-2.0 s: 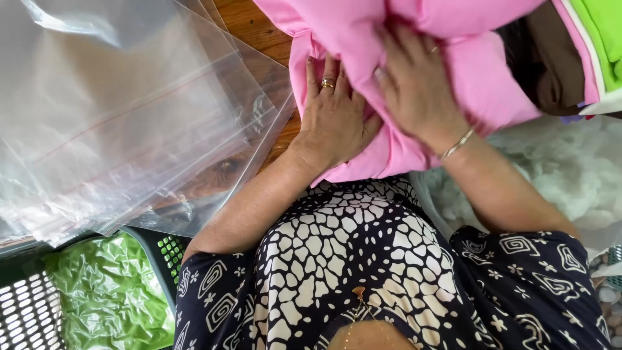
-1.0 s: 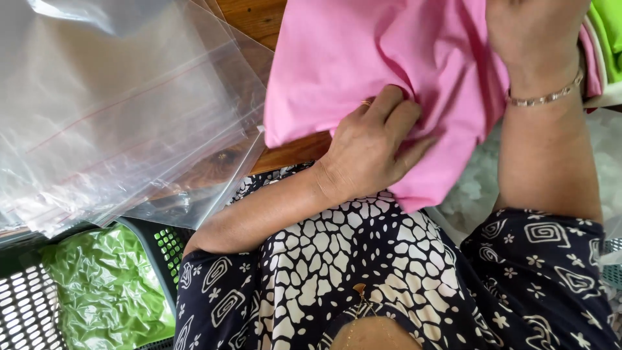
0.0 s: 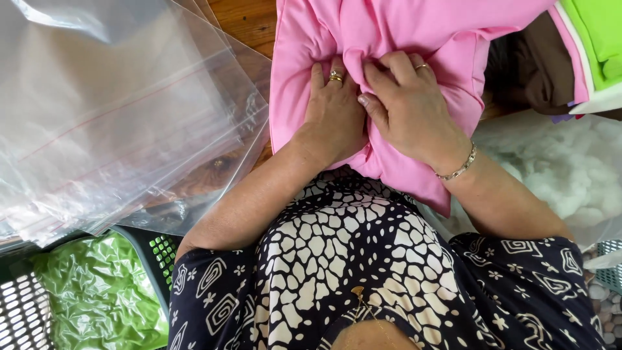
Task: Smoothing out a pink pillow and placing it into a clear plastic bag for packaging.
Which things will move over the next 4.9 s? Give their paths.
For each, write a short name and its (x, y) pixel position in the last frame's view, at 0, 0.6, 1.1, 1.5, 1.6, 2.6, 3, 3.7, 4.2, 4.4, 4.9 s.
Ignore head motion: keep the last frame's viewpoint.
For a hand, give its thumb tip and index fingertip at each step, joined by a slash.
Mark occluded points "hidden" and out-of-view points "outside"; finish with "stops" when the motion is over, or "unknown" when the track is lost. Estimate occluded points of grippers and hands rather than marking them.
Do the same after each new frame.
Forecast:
pink pillow: (384, 73) (384, 80) (383, 68) (372, 71) (375, 72) (378, 68) (363, 60) (343, 62) (384, 44) (378, 60) (332, 71)
left hand: (372, 116)/(371, 77) (416, 69)/(409, 6) (406, 89)/(395, 49) (398, 84)/(389, 45) (401, 82)/(377, 52) (398, 72)/(375, 36) (377, 70)/(361, 24) (374, 108)/(374, 57) (379, 12)/(389, 27) outside (321, 75)/(294, 30)
right hand: (367, 88)/(372, 66) (481, 6)/(512, 6) (426, 33)/(426, 33) (390, 62)/(403, 67) (415, 35)/(437, 26) (470, 14)/outside (426, 102)/(419, 64) (364, 77)/(357, 74) (497, 12)/(493, 23) (465, 107)/(465, 111) unknown

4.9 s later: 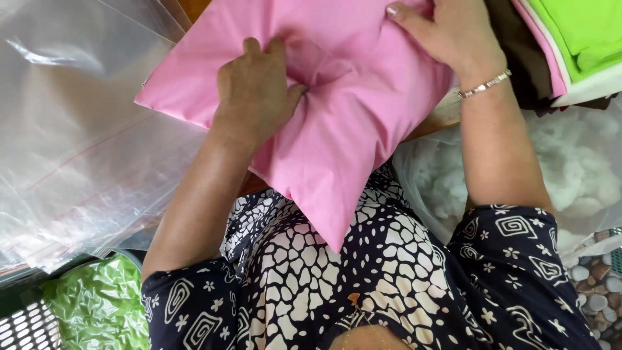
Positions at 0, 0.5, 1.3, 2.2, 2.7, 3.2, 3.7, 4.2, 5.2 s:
pink pillow: (316, 83) (373, 73) (340, 80) (345, 81) (357, 75) (349, 60) (351, 68) (359, 66) (359, 68)
left hand: (305, 87)/(277, 47) (295, 46)/outside (353, 91)/(341, 48) (325, 76)/(323, 51) (312, 130)/(298, 79) (338, 116)/(285, 101) (331, 139)/(320, 109) (338, 132)/(330, 89) (340, 136)/(330, 114)

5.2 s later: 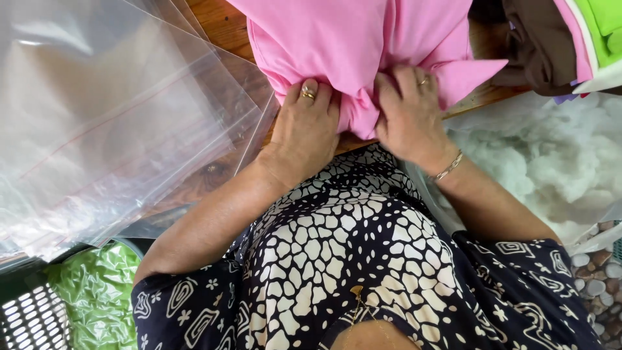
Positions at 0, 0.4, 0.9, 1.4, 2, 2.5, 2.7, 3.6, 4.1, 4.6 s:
pink pillow: (364, 49) (355, 54) (357, 54) (375, 64) (351, 69) (336, 71) (367, 68) (354, 64) (353, 63) (330, 78)
left hand: (343, 123)/(332, 99) (352, 98)/(346, 71) (315, 43)/(322, 32) (338, 53)/(327, 61) (339, 67)/(330, 16) (345, 86)/(339, 31) (350, 71)/(353, 25) (349, 88)/(342, 15) (336, 63)/(328, 14) (313, 35)/outside
right hand: (382, 98)/(379, 76) (427, 45)/(451, 4) (363, 70)/(381, 16) outside (343, 117)/(341, 59) (337, 89)/(337, 40) (392, 28)/outside outside outside outside

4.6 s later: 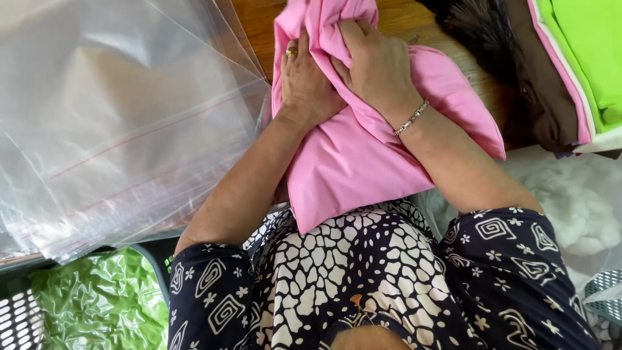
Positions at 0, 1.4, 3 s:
pink pillow: (369, 117) (360, 104) (385, 66)
left hand: (358, 78)/(318, 25) (345, 65)/(322, 47) (293, 26)/(289, 34)
right hand: (325, 44)/(347, 32) outside/(376, 7) (400, 13)/outside

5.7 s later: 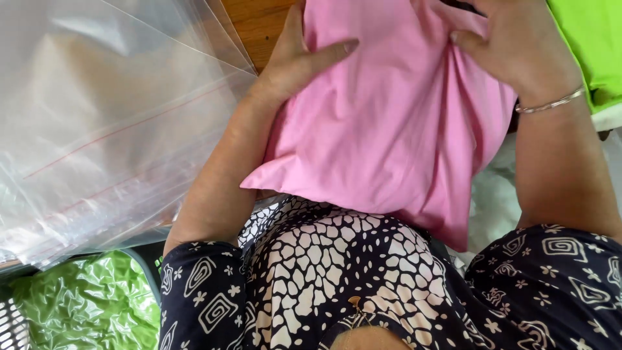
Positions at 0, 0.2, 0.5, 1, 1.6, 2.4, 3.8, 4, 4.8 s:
pink pillow: (384, 102) (383, 103) (376, 107) (387, 91) (385, 103) (389, 102) (344, 115) (365, 107) (402, 59)
left hand: (341, 31)/outside (355, 35)/outside (360, 79)/(351, 28) (343, 60)/outside (306, 8)/(300, 33) (311, 12)/outside (334, 65)/(317, 8) (304, 57)/(307, 34) (339, 44)/(301, 7)

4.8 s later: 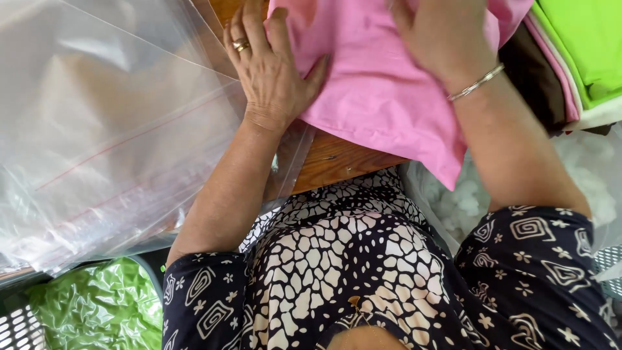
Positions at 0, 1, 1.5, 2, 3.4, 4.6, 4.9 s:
pink pillow: (389, 63) (390, 88) (368, 92) (394, 91) (376, 88) (363, 89) (360, 93)
left hand: (326, 52)/(287, 19) (350, 67)/(339, 22) (379, 94)/(362, 59) (364, 91)/(359, 79) (369, 64)/(300, 13) (319, 54)/(286, 6) (334, 63)/(320, 53)
right hand: (379, 15)/(403, 10) (421, 66)/(434, 43) (412, 46)/(416, 36) (466, 2)/(499, 8) (406, 13)/(407, 12) (340, 66)/(339, 44) (352, 40)/(362, 36)

